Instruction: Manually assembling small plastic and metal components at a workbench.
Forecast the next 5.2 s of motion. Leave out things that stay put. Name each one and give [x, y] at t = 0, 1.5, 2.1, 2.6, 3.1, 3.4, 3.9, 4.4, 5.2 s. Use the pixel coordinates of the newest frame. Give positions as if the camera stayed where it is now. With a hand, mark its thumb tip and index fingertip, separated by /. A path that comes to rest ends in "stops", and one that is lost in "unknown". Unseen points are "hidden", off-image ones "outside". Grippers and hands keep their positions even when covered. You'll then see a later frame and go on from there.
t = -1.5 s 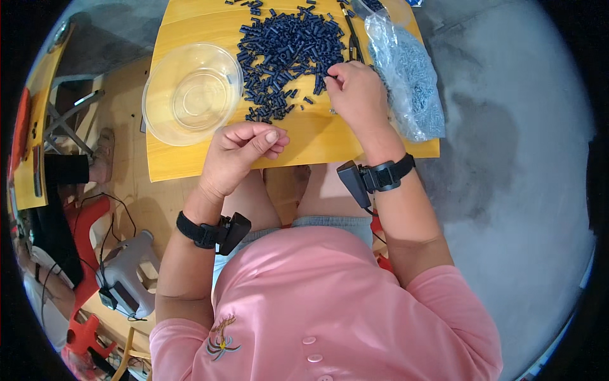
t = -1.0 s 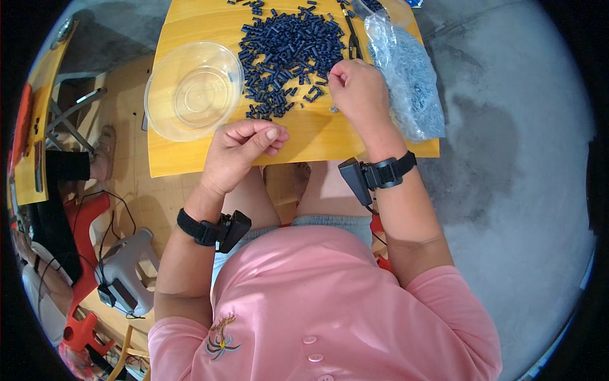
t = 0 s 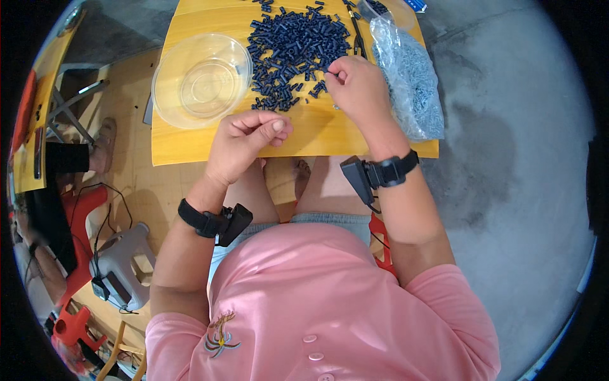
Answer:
dark blue plastic sleeve: [332, 73] [306, 158] [310, 154] [310, 151] [297, 140] [286, 126] stops
left hand: [281, 122]/[288, 121] [309, 166]/[306, 125] [299, 150]/[303, 147] [309, 158]/[306, 147] [292, 145]/[294, 141] [280, 130]/[283, 127] stops
right hand: [332, 78]/[336, 77] [319, 170]/[319, 156] [316, 167]/[322, 154] [320, 168]/[325, 155] [349, 138]/[353, 129] [355, 121]/[355, 119] [345, 105]/[346, 104] [343, 101]/[344, 103] [336, 101]/[336, 103]

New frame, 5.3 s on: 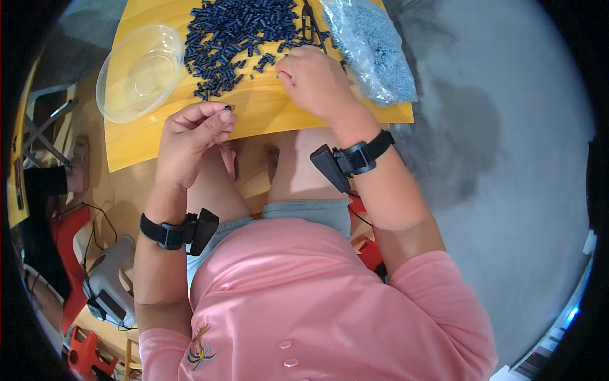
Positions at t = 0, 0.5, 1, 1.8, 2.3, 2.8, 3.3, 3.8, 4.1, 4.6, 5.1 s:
dark blue plastic sleeve: [228, 108] [230, 106] [229, 107] [230, 106] [232, 106] [232, 106] [233, 107] [234, 107] [239, 108] [261, 125] [269, 134]
small metal spring: hidden hidden [300, 82] [296, 89] [296, 88] [296, 87] [292, 85] [288, 84] [285, 83] [259, 120] [270, 130]
left hand: [225, 114]/[228, 108] [223, 114]/[227, 106] [226, 115]/[227, 108] [224, 113]/[227, 106] [226, 114]/[229, 107] [225, 113]/[230, 106] [227, 115]/[230, 107] [227, 116]/[229, 106] [234, 118]/[235, 107] [259, 134]/[261, 122] [270, 146]/[269, 132]
right hand: [287, 73]/[289, 75] [288, 68]/[292, 70] [309, 85]/[311, 84] [308, 92]/[305, 89] [301, 90]/[304, 94] [309, 88]/[309, 89] [303, 86]/[305, 89] [303, 88]/[306, 89] [288, 89]/[287, 85] [271, 122]/[265, 112] [275, 135]/[276, 122]

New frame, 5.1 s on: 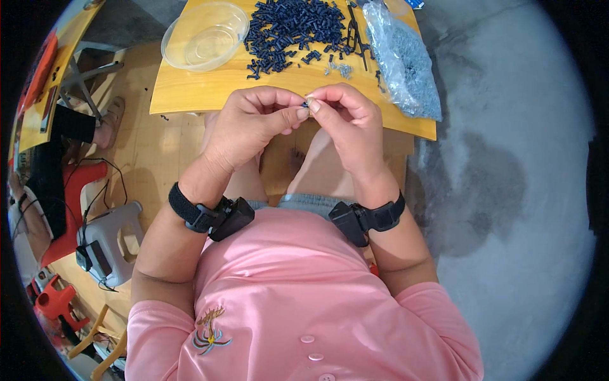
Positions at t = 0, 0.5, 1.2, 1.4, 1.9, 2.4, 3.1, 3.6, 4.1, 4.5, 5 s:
dark blue plastic sleeve: [304, 105] [295, 101] [296, 104] [297, 104] hidden hidden [279, 101] [280, 101] [283, 99] [299, 109] [306, 120]
small metal spring: [306, 102] [296, 100] [296, 103] [297, 102] hidden hidden [280, 100] [280, 100] [284, 99] [300, 109] hidden
dark blue plastic plunger: hidden hidden hidden hidden hidden hidden hidden hidden [316, 85] [311, 102] [310, 114]
left hand: [305, 112]/[305, 105] [294, 106]/[295, 104] [295, 110]/[299, 110] [296, 109]/[299, 112] [300, 121]/[300, 121] [294, 110]/[296, 111] [276, 104]/[278, 105] [277, 105]/[279, 106] [280, 105]/[283, 104] [294, 115]/[296, 111] [303, 126]/[306, 121]
right hand: [310, 106]/[313, 95] [306, 119]/[303, 97] [301, 120]/[305, 105] [301, 120]/[308, 105] [306, 133]/[308, 122] [299, 121]/[306, 111] [315, 62]/[317, 61] [312, 60]/[316, 59] [317, 79]/[316, 71] [318, 97]/[312, 89] [319, 111]/[314, 102]

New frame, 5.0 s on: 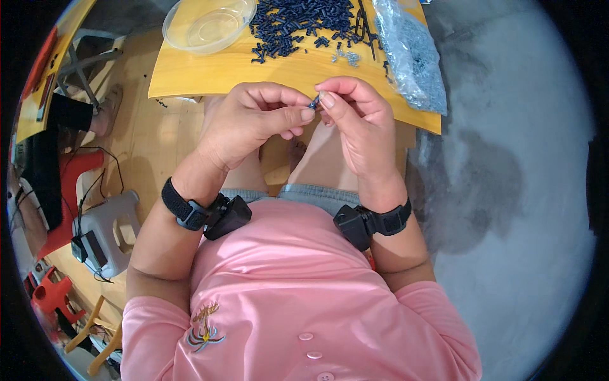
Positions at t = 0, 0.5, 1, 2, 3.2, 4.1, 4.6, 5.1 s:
dark blue plastic sleeve: [311, 106] [314, 108] [312, 119] [297, 121] [288, 108] [294, 103] [298, 103] [299, 101]
dark blue plastic plunger: [316, 100] [316, 104] [316, 116] [299, 113] [288, 104] [296, 97] stops
left hand: [308, 112]/[310, 107] [309, 117]/[311, 109] [311, 129]/[312, 120] [287, 117]/[297, 109] [288, 115]/[288, 113] [293, 110]/[294, 107] [294, 112]/[296, 109] [292, 104]/[297, 106]
right hand: [325, 96]/[320, 87] [323, 103]/[322, 95] [324, 117]/[323, 105] [306, 104]/[305, 97] [295, 107]/[289, 96] [296, 126]/[296, 91] [293, 127]/[298, 94] [293, 125]/[301, 91]

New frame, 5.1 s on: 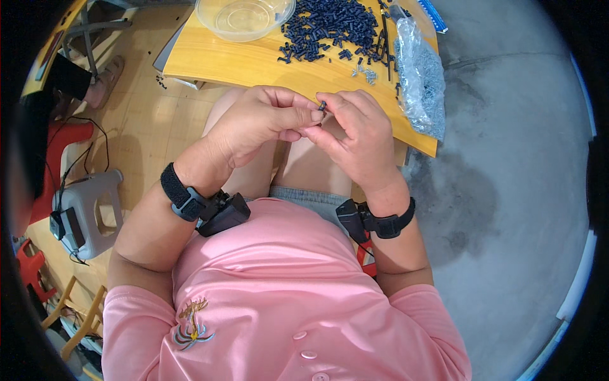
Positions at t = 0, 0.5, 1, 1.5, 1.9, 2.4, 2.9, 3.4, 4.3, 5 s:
dark blue plastic plunger: [324, 104] [321, 111] [322, 110] [324, 108] hidden hidden hidden [322, 106] [326, 120] [321, 97]
left hand: [316, 110]/[318, 113] [318, 120]/[318, 122] [318, 123]/[319, 125] [319, 109]/[320, 113] [315, 122]/[316, 123] [312, 128]/[313, 128] [316, 123]/[314, 124] [310, 102]/[315, 109] [318, 125]/[321, 126] [315, 110]/[317, 110]
right hand: [312, 130]/[326, 99] [311, 138]/[325, 115] [312, 141]/[326, 124] [313, 132]/[329, 114] [309, 139]/[324, 124] [309, 147]/[319, 133] [314, 139]/[324, 130] [315, 125]/[330, 114] [324, 138]/[331, 119] [313, 115]/[328, 102]

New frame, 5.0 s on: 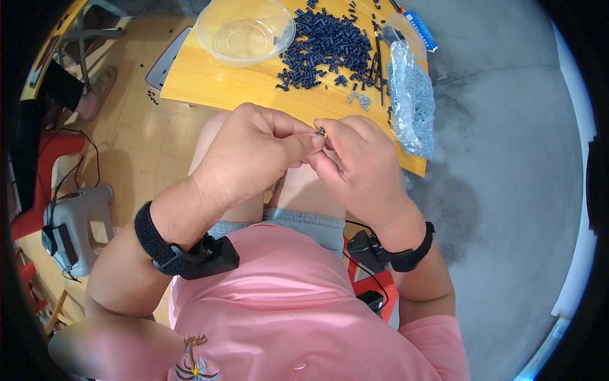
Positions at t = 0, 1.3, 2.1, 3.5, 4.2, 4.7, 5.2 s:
dark blue plastic plunger: [322, 131] hidden [346, 126] hidden hidden hidden hidden
left hand: [316, 144]/[317, 142] [323, 142]/[323, 145] [341, 134]/[341, 134] [349, 130]/[347, 134] [308, 110]/[308, 114] [308, 105]/[311, 106] [309, 101]/[311, 101]
right hand: [314, 149]/[328, 137] [326, 152]/[336, 148] [341, 146]/[353, 129] [351, 143]/[358, 119] [422, 66]/[420, 60] [346, 136]/[347, 130] [346, 131]/[346, 126]

